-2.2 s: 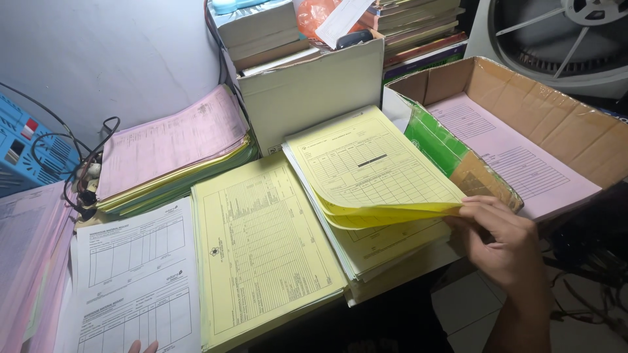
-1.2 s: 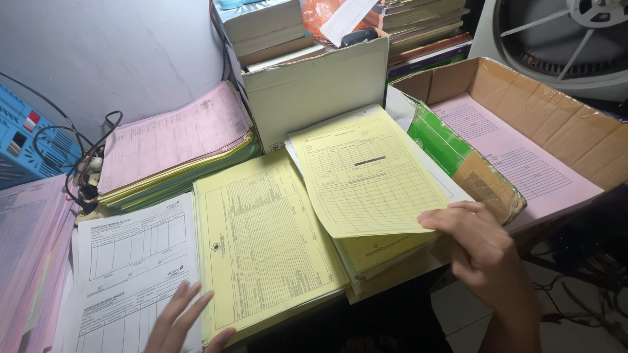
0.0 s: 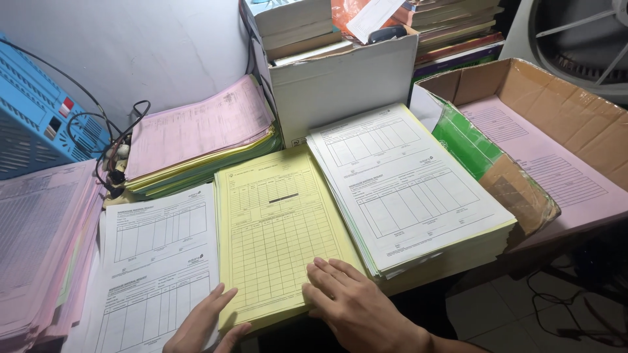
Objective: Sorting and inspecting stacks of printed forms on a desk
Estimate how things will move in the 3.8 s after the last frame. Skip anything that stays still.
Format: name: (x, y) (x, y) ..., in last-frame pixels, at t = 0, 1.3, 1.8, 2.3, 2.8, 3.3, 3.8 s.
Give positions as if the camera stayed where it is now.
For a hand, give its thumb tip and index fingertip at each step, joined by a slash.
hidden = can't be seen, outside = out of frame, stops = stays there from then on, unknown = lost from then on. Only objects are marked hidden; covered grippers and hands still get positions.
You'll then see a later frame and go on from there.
white two-table form: (400, 181) (397, 174) (405, 178) (406, 179) (357, 196) (220, 231) (146, 267)
left hand: (249, 325)/(235, 287) (182, 325)/(152, 305) (177, 330)/(145, 310) (196, 331)/(167, 306) (341, 343)/(337, 302) (225, 331)/(228, 283) (152, 344)/(158, 323)
right hand: (313, 305)/(307, 291) (506, 219)/(481, 216) (487, 227)/(484, 225) (484, 227)/(483, 221) (403, 272)/(386, 263) (421, 270)/(415, 237) (471, 251)/(453, 232)

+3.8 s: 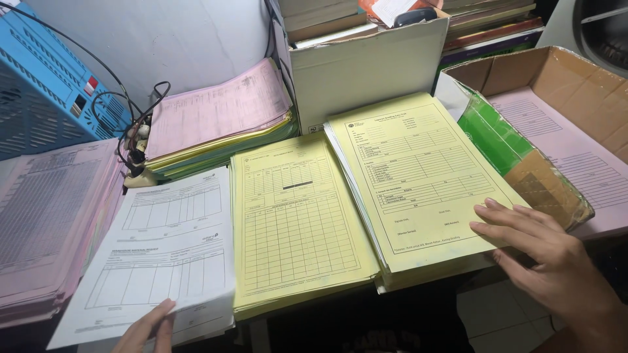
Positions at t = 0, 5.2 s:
white two-table form: (162, 247) (175, 243)
left hand: (166, 321)/(172, 302) (435, 329)/(457, 325)
right hand: (489, 250)/(471, 230) (482, 232)/(492, 229)

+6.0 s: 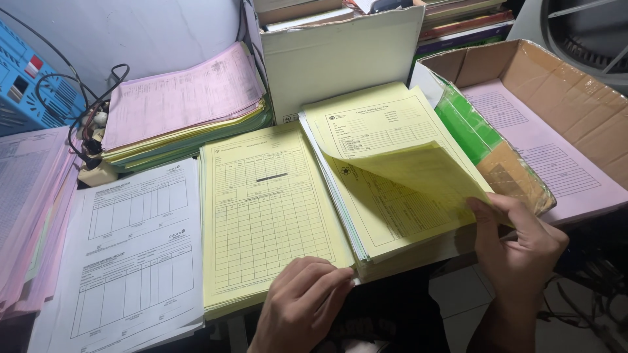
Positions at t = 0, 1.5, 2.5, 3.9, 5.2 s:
yellow checklist forms: (392, 157) (269, 206) (270, 201) (270, 201) hidden
yellow landscape form with crest: (392, 214) (392, 214) (391, 162) (307, 190) (265, 209)
left hand: (350, 282)/(346, 277) (249, 307)/(226, 264) (248, 305)/(227, 258) (207, 314)/(194, 271) (224, 315)/(213, 283)
right hand: (473, 197)/(481, 200) (305, 291)/(292, 282) (469, 220)/(458, 209) (369, 246)/(352, 242) (309, 271)/(300, 273)

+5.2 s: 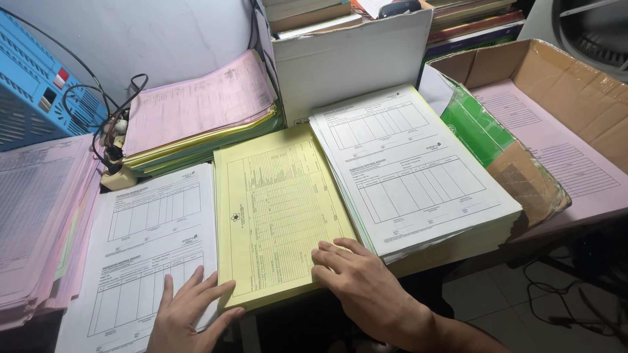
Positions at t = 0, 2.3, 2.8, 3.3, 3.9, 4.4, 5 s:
white two-table form: (406, 163) (417, 156) (413, 151) (389, 160) (331, 189) (202, 211) (139, 240)
right hand: (327, 271)/(318, 274) (500, 199)/(504, 192) (523, 195)/(507, 206) (454, 229)/(437, 235) (391, 295)/(386, 292) (500, 230)/(485, 243) (491, 208)/(507, 238)

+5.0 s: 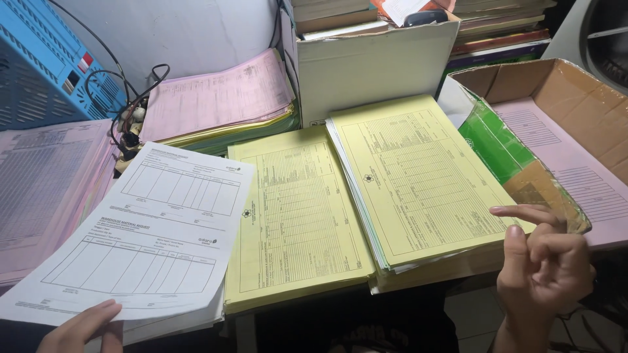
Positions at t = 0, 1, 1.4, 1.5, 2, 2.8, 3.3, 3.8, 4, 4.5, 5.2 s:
white two-table form: (152, 227) (158, 246) (153, 241) stops
yellow landscape forms with crest: (417, 175) (417, 175) (417, 175) (417, 175) (419, 176) (423, 178) (425, 170) (440, 159) (440, 168) (355, 184) (287, 214)
left hand: (108, 334)/(118, 305) (172, 346)/(151, 314) (176, 333)/(164, 296) (176, 338)/(163, 297) (217, 318)/(199, 272) (340, 267)/(331, 245) (340, 266)/(332, 249) (340, 268)/(332, 249) (340, 268)/(333, 248) (273, 269)/(275, 244) (245, 301)/(223, 252)
right hand: (517, 225)/(534, 257) (520, 219)/(499, 247) (475, 240)/(469, 218) (479, 243)/(465, 218) (501, 226)/(517, 216) (499, 237)/(482, 233) (484, 229)/(487, 218) (524, 210)/(541, 209) (529, 212)/(548, 194) (433, 244)/(411, 238) (306, 300)/(306, 274)

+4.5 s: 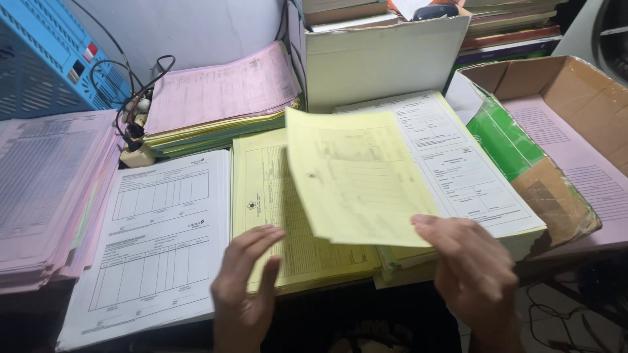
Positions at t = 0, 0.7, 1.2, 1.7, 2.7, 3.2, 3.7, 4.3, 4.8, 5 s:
yellow landscape forms with crest: (361, 176) (292, 206) (298, 205) (303, 203) stops
white four-panel form: (451, 162) (451, 162) (451, 162) (451, 162) (443, 164) (452, 159) (392, 185) (242, 189) (140, 223) (152, 229)
left hand: (278, 259)/(281, 234) (250, 290)/(228, 242) (263, 296)/(246, 252) (292, 276)/(284, 243) (391, 278)/(386, 246) (399, 285)/(397, 241) (388, 276)/(395, 258) (207, 312)/(232, 255) (128, 282)/(132, 279) (139, 295)/(143, 283)
right hand: (439, 236)/(417, 230) (310, 290)/(310, 265) (327, 279)/(319, 261) (481, 241)/(481, 203) (527, 224)/(525, 221) (549, 217)/(540, 221) (432, 275)/(406, 260) (471, 254)/(476, 223) (476, 256)/(472, 227) (480, 255)/(472, 226)

